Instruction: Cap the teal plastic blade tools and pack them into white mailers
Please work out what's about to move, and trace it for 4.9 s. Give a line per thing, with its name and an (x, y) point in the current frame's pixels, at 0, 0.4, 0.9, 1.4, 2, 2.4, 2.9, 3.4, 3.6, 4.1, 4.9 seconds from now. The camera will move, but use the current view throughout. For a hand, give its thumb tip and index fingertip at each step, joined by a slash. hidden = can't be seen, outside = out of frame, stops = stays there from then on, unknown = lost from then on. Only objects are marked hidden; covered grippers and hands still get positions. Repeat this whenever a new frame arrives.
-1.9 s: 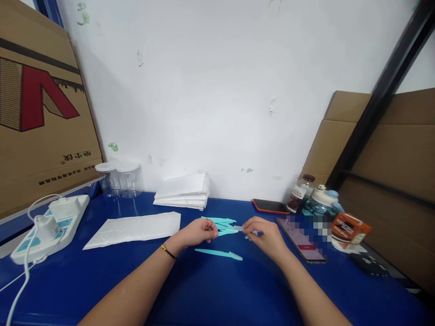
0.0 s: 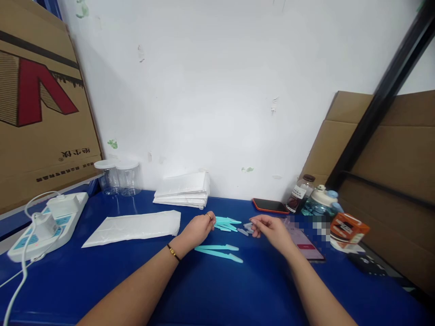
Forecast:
teal plastic blade tool: (226, 220) (227, 220) (228, 226) (222, 243) (222, 243) (222, 243) hidden hidden hidden hidden hidden
left hand: (213, 221)/(213, 226) (215, 222)/(215, 227) (216, 227)/(216, 234) (215, 229)/(213, 230) (220, 232)/(218, 237) (217, 229)/(219, 226) (216, 233)/(215, 236) (216, 234)/(215, 237) (215, 234)/(214, 237) (218, 235)/(217, 237) (215, 227)/(216, 222)
right hand: (253, 220)/(251, 223) (247, 217)/(246, 224) (243, 221)/(243, 228) (246, 232)/(243, 236) (236, 234)/(234, 240) (236, 231)/(233, 232) (256, 234)/(255, 232) (252, 232)/(247, 233) (252, 244)/(251, 242) (238, 239)/(235, 242) (253, 243)/(250, 240)

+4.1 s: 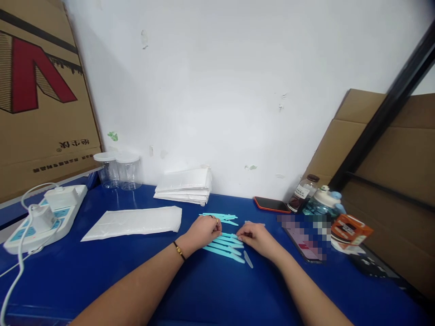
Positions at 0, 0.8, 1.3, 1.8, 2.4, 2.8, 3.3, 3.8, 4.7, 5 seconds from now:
teal plastic blade tool: hidden hidden (226, 217) (230, 222) (226, 228) hidden hidden hidden hidden hidden
left hand: (219, 233)/(219, 235) (217, 224)/(217, 219) (217, 216)/(217, 221) (225, 224)/(217, 235) (225, 231)/(222, 233) (217, 226)/(217, 227) (218, 223)/(217, 225) (220, 223)/(219, 224) (220, 222)/(220, 220) (222, 216)/(219, 220)
right hand: (241, 236)/(237, 240) (255, 241)/(252, 238) (252, 228)/(252, 230) (257, 220)/(252, 219) (259, 219)/(254, 215) (251, 224)/(251, 224) (253, 223)/(251, 225) (243, 227)/(237, 227) (254, 229)/(251, 232) (252, 224)/(249, 225)

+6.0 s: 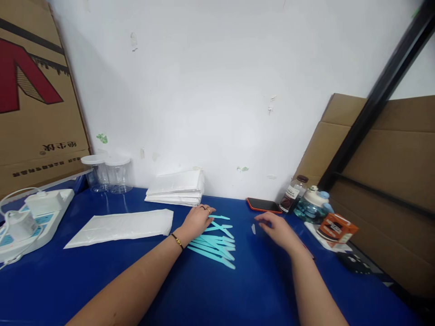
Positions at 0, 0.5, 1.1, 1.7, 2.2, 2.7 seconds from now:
clear plastic blade cap: (254, 229) (245, 229) (246, 225) (239, 223) stops
left hand: (214, 218)/(216, 213) (210, 220)/(210, 220) (211, 222)/(210, 218) (211, 221)/(211, 222) stops
right hand: (260, 224)/(253, 220) (251, 230)/(246, 228) (246, 222)/(246, 220) (242, 224)/(244, 224) stops

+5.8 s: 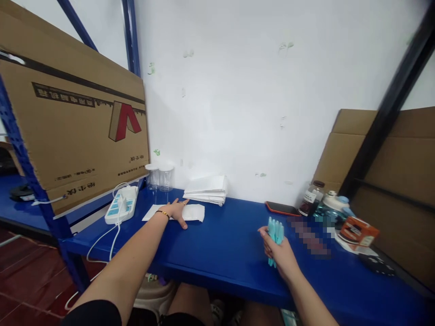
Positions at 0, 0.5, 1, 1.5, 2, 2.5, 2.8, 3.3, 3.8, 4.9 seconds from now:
white bubble mailer: (174, 213) (217, 207) (234, 229) (230, 228) (236, 226) (227, 241) (247, 231) (247, 233) (245, 199) hidden
bunch of teal blade tools: (275, 240) (300, 193) (255, 190) (242, 191) hidden hidden hidden hidden hidden hidden
left hand: (184, 230)/(189, 200) (220, 199)/(237, 195) (233, 214)/(256, 216) (227, 209)/(249, 213) (229, 212)/(235, 209) (243, 228)/(251, 232) (220, 206)/(228, 215) (245, 248)/(250, 232) (242, 207)/(248, 205) (232, 200)/(228, 189)
right hand: (261, 231)/(261, 233) (295, 178)/(287, 189) (248, 181)/(240, 187) (236, 196)/(233, 188) (249, 198)/(244, 193) (259, 209)/(256, 211) (272, 219)/(271, 226) (252, 244)/(252, 228) unknown

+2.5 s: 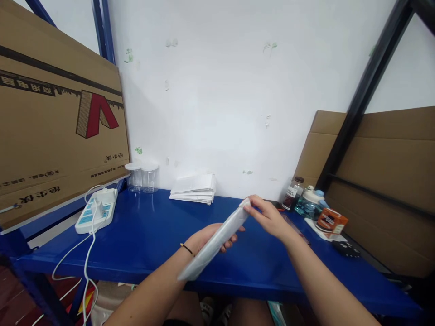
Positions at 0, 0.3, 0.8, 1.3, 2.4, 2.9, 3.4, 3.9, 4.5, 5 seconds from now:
white bubble mailer: (216, 243) (236, 229) (235, 230) (233, 196) hidden hidden (248, 202) stops
white bubble mailer: hidden hidden hidden hidden (210, 208) (224, 214) (222, 201) (204, 196) (198, 196) (201, 209)
bunch of teal blade tools: hidden hidden hidden hidden hidden hidden (241, 231) (233, 223) (229, 229) (236, 230)
left hand: (232, 227)/(239, 231) (208, 206)/(217, 215) (234, 246)/(239, 230) (231, 205)/(236, 203) (220, 199)/(217, 188) (218, 221)/(226, 201) (232, 198)/(233, 202) (209, 192)/(211, 194) (187, 198)/(198, 188) (193, 212)/(203, 198)
right hand: (247, 207)/(244, 209) (259, 216)/(258, 223) (241, 242)/(240, 226) unknown

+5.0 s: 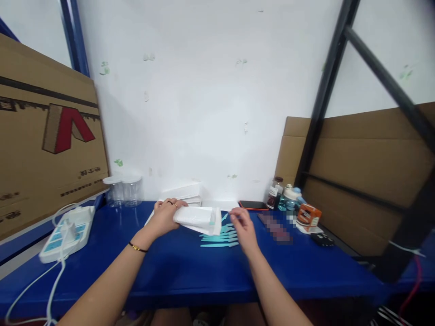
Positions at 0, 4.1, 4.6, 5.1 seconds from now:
white bubble mailer: (186, 218) (153, 231) stops
left hand: (178, 222)/(188, 207) (205, 286)/(210, 284) (217, 219)/(217, 219) (211, 216)/(211, 214)
right hand: (232, 217)/(228, 215) (243, 221)/(238, 220) (227, 220)/(226, 219) (235, 218)/(234, 216)

